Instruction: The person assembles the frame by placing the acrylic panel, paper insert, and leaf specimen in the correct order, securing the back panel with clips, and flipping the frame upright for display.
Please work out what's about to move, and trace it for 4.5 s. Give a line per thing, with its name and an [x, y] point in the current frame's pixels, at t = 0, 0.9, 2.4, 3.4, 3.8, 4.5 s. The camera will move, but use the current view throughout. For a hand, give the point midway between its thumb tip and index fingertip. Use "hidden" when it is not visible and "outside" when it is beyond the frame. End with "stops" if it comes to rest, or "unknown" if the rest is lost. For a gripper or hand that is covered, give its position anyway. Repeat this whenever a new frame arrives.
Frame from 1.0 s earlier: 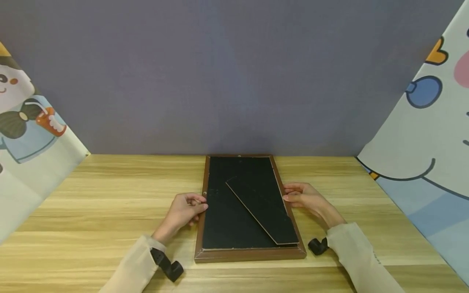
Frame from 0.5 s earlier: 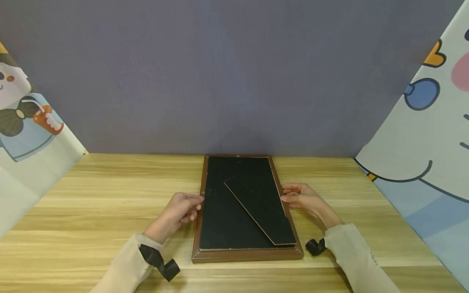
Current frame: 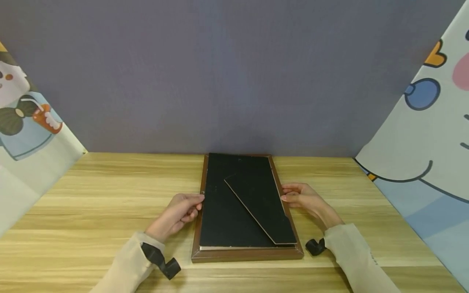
right hand: [284, 193] [284, 193] [282, 195] [283, 192] [282, 192] [275, 201]

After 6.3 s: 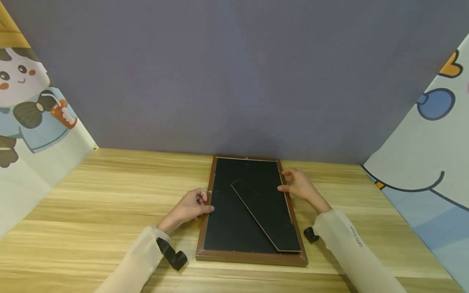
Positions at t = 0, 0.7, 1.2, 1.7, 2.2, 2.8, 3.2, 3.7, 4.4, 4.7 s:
left hand: [210, 207] [209, 208] [209, 207] [210, 208] [210, 204] [216, 183] [217, 178] stops

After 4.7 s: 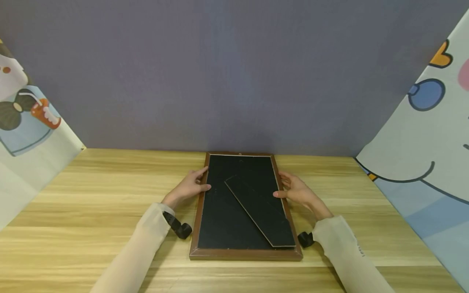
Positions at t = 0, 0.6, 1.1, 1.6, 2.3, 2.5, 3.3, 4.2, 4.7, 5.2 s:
left hand: [210, 176] [207, 190] [204, 202] [204, 223] [207, 228] [207, 228] [207, 228] [206, 224] [206, 215] [206, 214]

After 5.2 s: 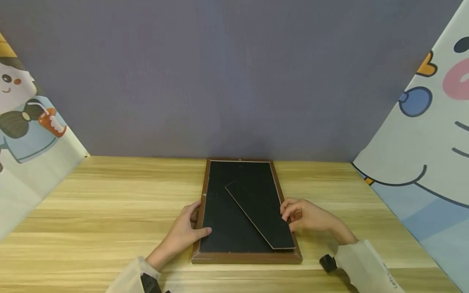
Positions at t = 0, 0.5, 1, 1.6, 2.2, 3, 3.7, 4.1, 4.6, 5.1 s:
brown wooden picture frame: [243, 207] [243, 207] [243, 207] [243, 207] [243, 207] [243, 207] [243, 207] [244, 207] [243, 198] [244, 183]
black back panel with kickstand: [243, 207] [243, 207] [243, 207] [243, 207] [243, 207] [243, 207] [243, 207] [244, 207] [243, 198] [244, 183]
left hand: [207, 217] [207, 217] [208, 220] [208, 220] [206, 217] [205, 198] [206, 192] [206, 193] [204, 185] [203, 169]
right hand: [288, 230] [288, 228] [289, 229] [292, 230] [286, 218] [285, 196] [283, 186] [280, 187] [281, 178] [285, 164]

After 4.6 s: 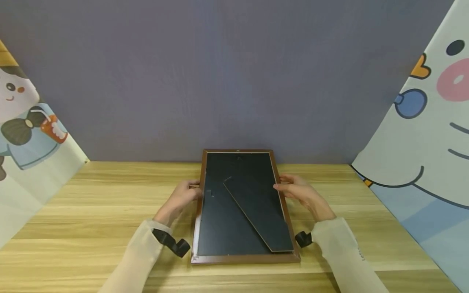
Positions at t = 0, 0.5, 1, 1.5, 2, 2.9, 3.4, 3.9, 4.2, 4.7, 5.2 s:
brown wooden picture frame: [241, 201] [242, 186] [242, 176] [241, 165] [241, 157] [241, 149] stops
black back panel with kickstand: [241, 201] [242, 186] [242, 176] [241, 165] [241, 157] [241, 149] stops
left hand: [202, 188] [200, 172] [198, 163] [197, 158] [196, 152] [194, 148] [194, 150] [197, 151] stops
right hand: [279, 180] [282, 166] [285, 158] [285, 150] [286, 144] [286, 143] [288, 144] [289, 145] [285, 149] [263, 170] [263, 177]

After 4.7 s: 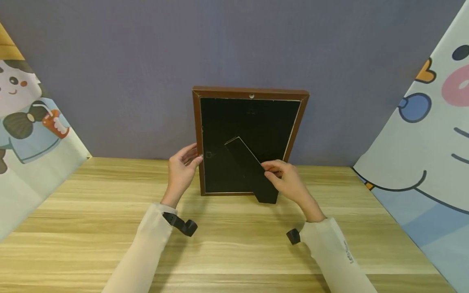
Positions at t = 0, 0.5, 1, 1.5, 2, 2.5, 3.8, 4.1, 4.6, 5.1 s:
black back panel with kickstand: [245, 148] [246, 150] [246, 153] [247, 154] [247, 156] [246, 158] [246, 162] stops
left hand: [201, 151] [201, 153] [208, 151] [203, 154] [202, 157] [203, 158] [206, 165] [204, 167] stops
right hand: [265, 170] [266, 178] [265, 183] [265, 186] [263, 195] [260, 202] [256, 216] [259, 229] [261, 236] [266, 230]

